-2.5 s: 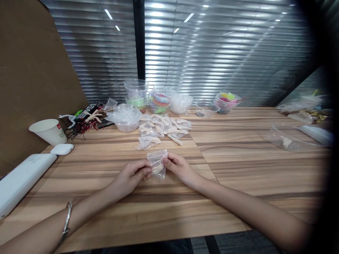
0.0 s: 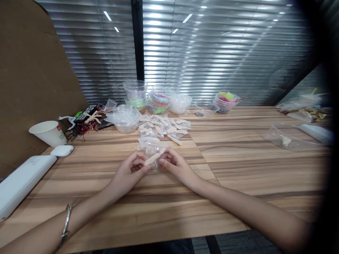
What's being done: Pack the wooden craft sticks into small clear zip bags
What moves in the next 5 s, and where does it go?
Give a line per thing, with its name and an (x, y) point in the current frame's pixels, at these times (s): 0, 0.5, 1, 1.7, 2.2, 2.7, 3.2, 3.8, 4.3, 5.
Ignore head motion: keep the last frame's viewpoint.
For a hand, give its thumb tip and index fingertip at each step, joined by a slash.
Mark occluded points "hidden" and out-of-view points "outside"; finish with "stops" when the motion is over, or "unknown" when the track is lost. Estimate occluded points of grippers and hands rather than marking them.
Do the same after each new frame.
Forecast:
small clear zip bag with wooden sticks: (154, 156) (154, 157) (155, 155) (152, 165) (156, 172) (158, 175) (155, 172) (162, 160) (161, 155) (162, 143)
left hand: (151, 166)/(146, 161) (152, 168)/(148, 162) (153, 167)/(150, 159) (153, 169)/(152, 174) (155, 173)/(153, 181) (154, 170)/(148, 184) (151, 166)/(150, 172) (140, 157)/(145, 149) (137, 155)/(138, 144) (136, 151)/(138, 140)
right hand: (160, 161)/(159, 159) (159, 163)/(161, 171) (161, 160)/(163, 172) (158, 168)/(158, 174) (159, 168)/(155, 172) (160, 169)/(158, 179) (160, 163)/(154, 167) (167, 153)/(168, 161) (168, 149)/(170, 159) (166, 156)/(161, 148)

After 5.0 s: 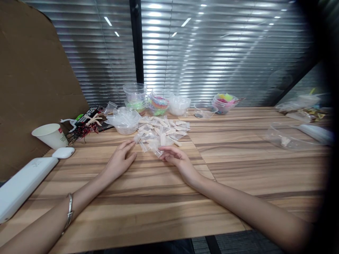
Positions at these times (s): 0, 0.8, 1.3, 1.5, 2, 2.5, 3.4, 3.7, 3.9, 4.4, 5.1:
small clear zip bag with wooden sticks: (161, 145) (166, 147) (166, 147) (166, 147) (166, 147) (166, 147) (164, 149) (162, 151) (162, 152) (172, 135) (168, 132)
small clear zip bag: (145, 145) (147, 150) (153, 156) (153, 156) (152, 156) (149, 165) (148, 163) (148, 162) (147, 161) (145, 156) (144, 158)
left hand: (136, 153)/(138, 142) (140, 158)/(139, 151) (144, 163)/(148, 157) (144, 161)/(148, 155) (146, 162)/(147, 147) (151, 175)/(153, 155) (147, 170)/(150, 159) (149, 170)/(150, 148) (147, 168)/(149, 149) (141, 164)/(146, 149) (148, 166)/(145, 145)
right hand: (166, 157)/(160, 149) (161, 158)/(157, 149) (161, 160)/(157, 156) (162, 158)/(159, 154) (162, 157)/(161, 157) (158, 167)/(159, 168) (171, 163)/(158, 155) (172, 158)/(163, 148) (169, 155)/(164, 150) (179, 136)/(180, 135) (177, 147)/(174, 135)

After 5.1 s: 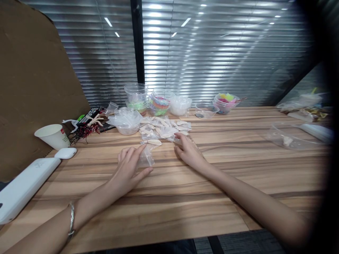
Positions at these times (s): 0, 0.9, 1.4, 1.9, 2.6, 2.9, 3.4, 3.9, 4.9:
small clear zip bag with wooden sticks: (171, 132) (176, 140) stops
small clear zip bag: (146, 158) (145, 161) (145, 160) (147, 164) (147, 171) (147, 170) (147, 168) (145, 167) (148, 170)
small bunch of wooden craft sticks: hidden (173, 139) (173, 143) (172, 146) (165, 156) (166, 158) (163, 162) (161, 166) (159, 169)
left hand: (150, 166)/(147, 146) (149, 168)/(149, 150) (149, 168)/(150, 150) (148, 171)/(153, 155) (152, 177)/(153, 158) (151, 177)/(153, 160) (151, 174)/(151, 157) (150, 172)/(150, 154) (151, 177)/(153, 160)
right hand: (179, 147)/(175, 135) (177, 143)/(175, 136) (178, 141)/(180, 128) (174, 147)/(180, 139) (170, 157)/(174, 145) (168, 160)/(174, 153) (166, 164)/(163, 160) (164, 169)/(158, 166) (163, 172)/(157, 168)

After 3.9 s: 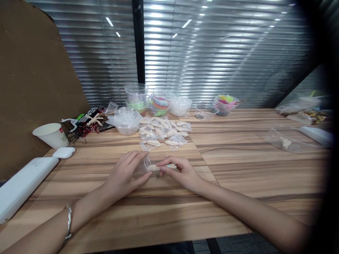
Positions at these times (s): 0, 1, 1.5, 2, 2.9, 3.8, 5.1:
small clear zip bag: (144, 167) (147, 171) (150, 176) stops
small bunch of wooden craft sticks: (160, 167) (158, 170) (158, 169) (159, 170) (155, 174) (152, 173) (151, 175)
left hand: (149, 172)/(149, 154) (150, 178)/(153, 160) (151, 184)/(157, 164) (152, 183)/(159, 166) (152, 181)/(157, 167) (152, 181)/(158, 164) (153, 184)/(157, 168)
right hand: (164, 170)/(158, 167) (162, 172)/(156, 169) (163, 170)/(159, 165) (163, 168)/(160, 167) (160, 175)/(158, 174) (163, 169)/(157, 165) (160, 174)/(157, 169)

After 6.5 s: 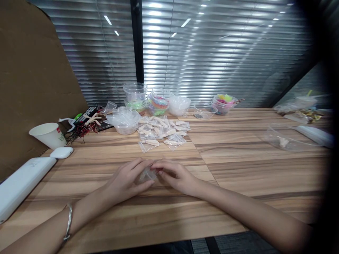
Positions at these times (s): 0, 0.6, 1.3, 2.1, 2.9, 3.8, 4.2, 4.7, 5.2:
small clear zip bag: (148, 176) (147, 176) (145, 180) (147, 182) (147, 184) (152, 186) (156, 187) (159, 192) (158, 193)
small bunch of wooden craft sticks: (147, 176) (146, 176) (144, 179) (145, 181) (147, 184) (153, 188) (158, 188) (160, 193) (159, 195)
left hand: (151, 181)/(155, 164) (149, 182)/(154, 164) (150, 180)/(154, 163) (147, 166)/(149, 160) (148, 168)/(148, 159) (150, 170)/(152, 163) (151, 172)/(151, 168) (151, 175)/(149, 175) (152, 175)/(150, 175)
right hand: (161, 173)/(151, 168) (161, 176)/(149, 172) (157, 182)/(150, 177) (157, 176)/(150, 170) (157, 177)/(150, 173) (158, 174)/(151, 172) (158, 174)/(152, 173) (157, 178)/(151, 178) (157, 179)/(152, 182)

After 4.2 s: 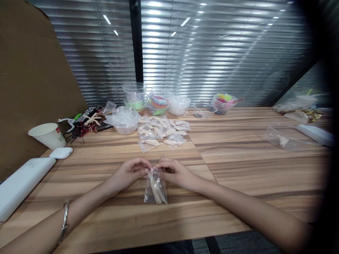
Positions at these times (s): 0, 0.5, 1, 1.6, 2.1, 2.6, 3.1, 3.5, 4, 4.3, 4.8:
small clear zip bag: (156, 187) (158, 192) (158, 193) (156, 193) (155, 186) (158, 186) (157, 186) (152, 189) (148, 191) (148, 192) (147, 188)
small bunch of wooden craft sticks: (157, 188) (159, 193) (159, 195) (157, 195) (157, 188) (158, 189) (158, 187) (153, 191) (148, 194) (148, 195) (147, 191)
right hand: (158, 174)/(151, 173) (157, 178)/(150, 178) (157, 179)/(151, 181) (157, 180)/(150, 183) (157, 177)/(152, 169) (159, 176)/(154, 166) (158, 175)/(152, 165) (158, 178)/(152, 170) (157, 181)/(150, 170) (159, 183)/(150, 172) (157, 180)/(150, 167)

